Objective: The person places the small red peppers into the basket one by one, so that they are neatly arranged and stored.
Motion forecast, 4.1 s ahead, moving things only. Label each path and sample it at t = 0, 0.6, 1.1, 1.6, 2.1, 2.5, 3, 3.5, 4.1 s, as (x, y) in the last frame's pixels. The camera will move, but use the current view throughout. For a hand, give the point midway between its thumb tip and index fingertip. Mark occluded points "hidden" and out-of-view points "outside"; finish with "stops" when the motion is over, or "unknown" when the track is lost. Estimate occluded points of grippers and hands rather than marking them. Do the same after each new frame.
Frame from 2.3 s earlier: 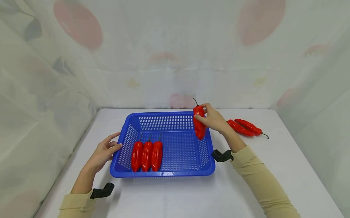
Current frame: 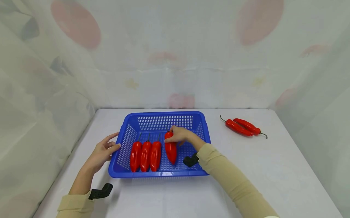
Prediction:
red pepper: (171, 148) (167, 152) (166, 154) stops
right hand: (163, 138) (161, 142) (160, 143) (161, 144) (161, 145) (161, 144) (164, 139) (167, 128) (182, 111)

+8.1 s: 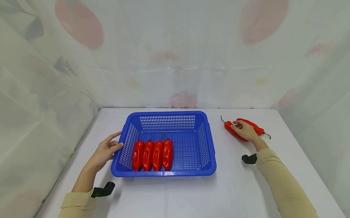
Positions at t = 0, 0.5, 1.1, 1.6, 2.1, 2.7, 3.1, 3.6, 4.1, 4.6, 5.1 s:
red pepper: (236, 132) (235, 133) (234, 133) (234, 131) (231, 127) (227, 123) (223, 121) (217, 120) (206, 120) (195, 120) (189, 123)
right hand: (229, 125) (227, 127) (227, 128) (226, 124) (224, 120) (220, 114) (217, 111) (211, 110) (200, 109) (188, 109) (183, 112)

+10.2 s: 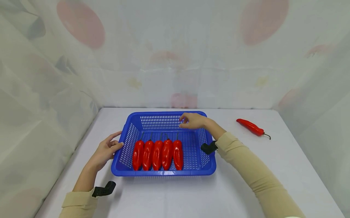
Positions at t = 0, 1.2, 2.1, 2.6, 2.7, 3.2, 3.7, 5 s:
right hand: (176, 123) (212, 100) (238, 105) (245, 112) (245, 114) (247, 122) (248, 125) (246, 129)

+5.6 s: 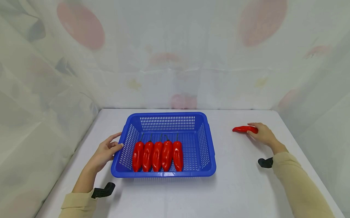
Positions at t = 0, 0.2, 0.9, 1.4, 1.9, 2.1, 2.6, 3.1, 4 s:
right hand: (245, 129) (249, 128) (260, 128) (256, 128) (254, 127) (253, 126) (251, 124) (247, 124) (244, 123)

